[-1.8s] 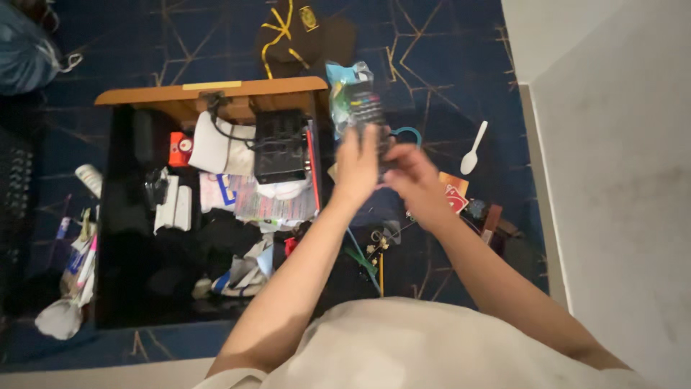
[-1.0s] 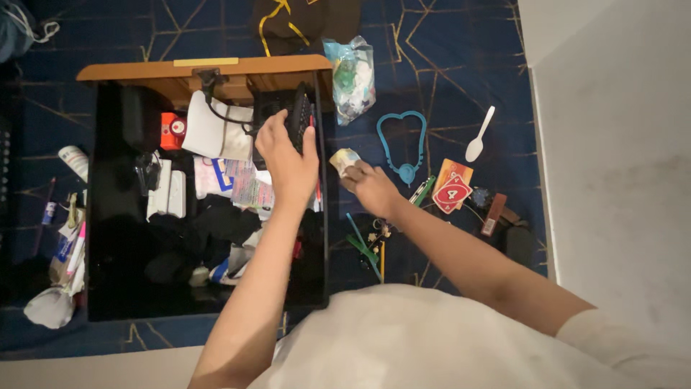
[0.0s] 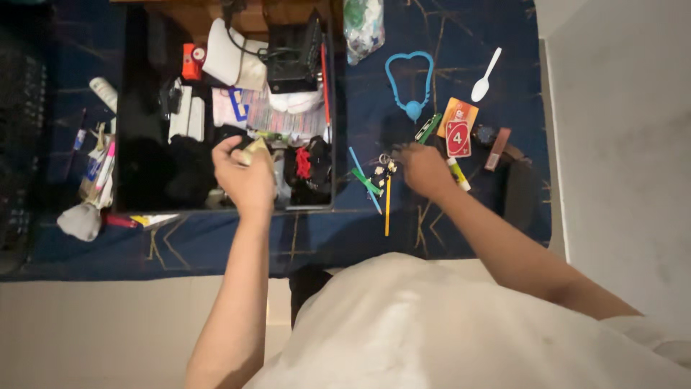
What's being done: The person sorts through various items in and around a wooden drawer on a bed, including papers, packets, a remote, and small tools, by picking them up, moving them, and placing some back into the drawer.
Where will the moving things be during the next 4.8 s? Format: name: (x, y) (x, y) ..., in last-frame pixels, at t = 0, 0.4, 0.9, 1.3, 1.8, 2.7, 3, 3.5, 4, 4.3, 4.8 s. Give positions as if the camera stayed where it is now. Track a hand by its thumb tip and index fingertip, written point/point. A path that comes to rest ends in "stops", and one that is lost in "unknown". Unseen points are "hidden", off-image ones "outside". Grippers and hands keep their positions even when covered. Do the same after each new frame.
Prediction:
folded yellowish paper: (253, 152) (255, 162) (257, 173) (280, 169) (156, 290) outside outside outside outside outside outside
green clothespin: (366, 182) (366, 182) (386, 169) (403, 159) (410, 165) stops
light blue pencil: (365, 179) (365, 179) (396, 173) (403, 183) stops
left hand: (260, 146)/(241, 137) (248, 164)/(234, 150) (248, 164)/(241, 152) (272, 174)/(250, 142) (149, 276)/(131, 255) outside outside outside outside outside outside
right hand: (408, 163)/(396, 156) (371, 160)/(376, 159) (402, 188)/(403, 188) (393, 167)/(417, 153) (157, 284)/(156, 267) outside outside outside outside outside outside

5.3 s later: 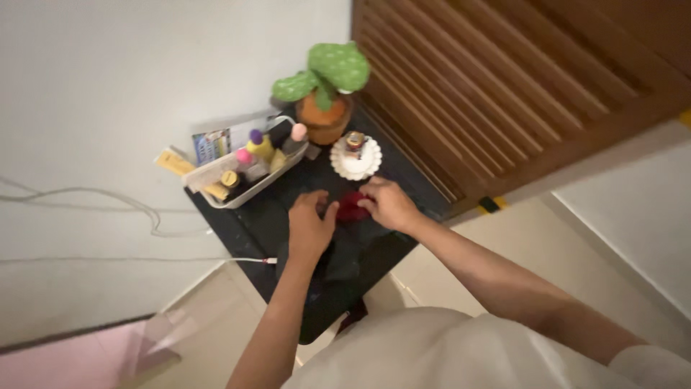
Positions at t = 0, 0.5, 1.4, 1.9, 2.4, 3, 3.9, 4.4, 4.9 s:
dark red scrunchie: (351, 207) (581, 380) outside outside outside outside stops
left hand: (337, 202)/(327, 193) (578, 374)/(597, 375) outside outside outside outside outside outside outside
right hand: (364, 205)/(363, 195) outside outside outside outside outside outside outside outside

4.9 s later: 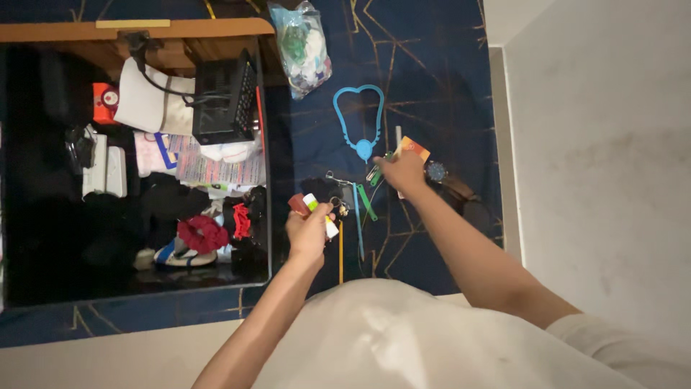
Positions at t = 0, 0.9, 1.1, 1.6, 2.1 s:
yellow and white glue stick: (321, 215) (293, 226) (283, 237) (261, 274) (251, 280)
pinkish-brown lipstick box: (299, 205) (272, 201) (260, 209) (238, 245) (230, 248)
white plastic spoon: (398, 146) (371, 150) (371, 150) (371, 150) (360, 118)
silver nail clipper: (376, 170) (362, 127) stops
green clothespin: (366, 202) (362, 192) (361, 196) (369, 159) (379, 115)
green clothespin: (378, 176) (378, 176) (378, 176) (373, 160) (381, 112)
left hand: (327, 205)/(323, 205) (303, 213)/(292, 213) (293, 223)/(283, 223) (270, 260)/(263, 259) (258, 265)/(249, 266)
right hand: (375, 162)/(394, 163) (362, 198)/(372, 189) (366, 206)/(375, 186) (366, 169)/(384, 155) (375, 131)/(390, 111)

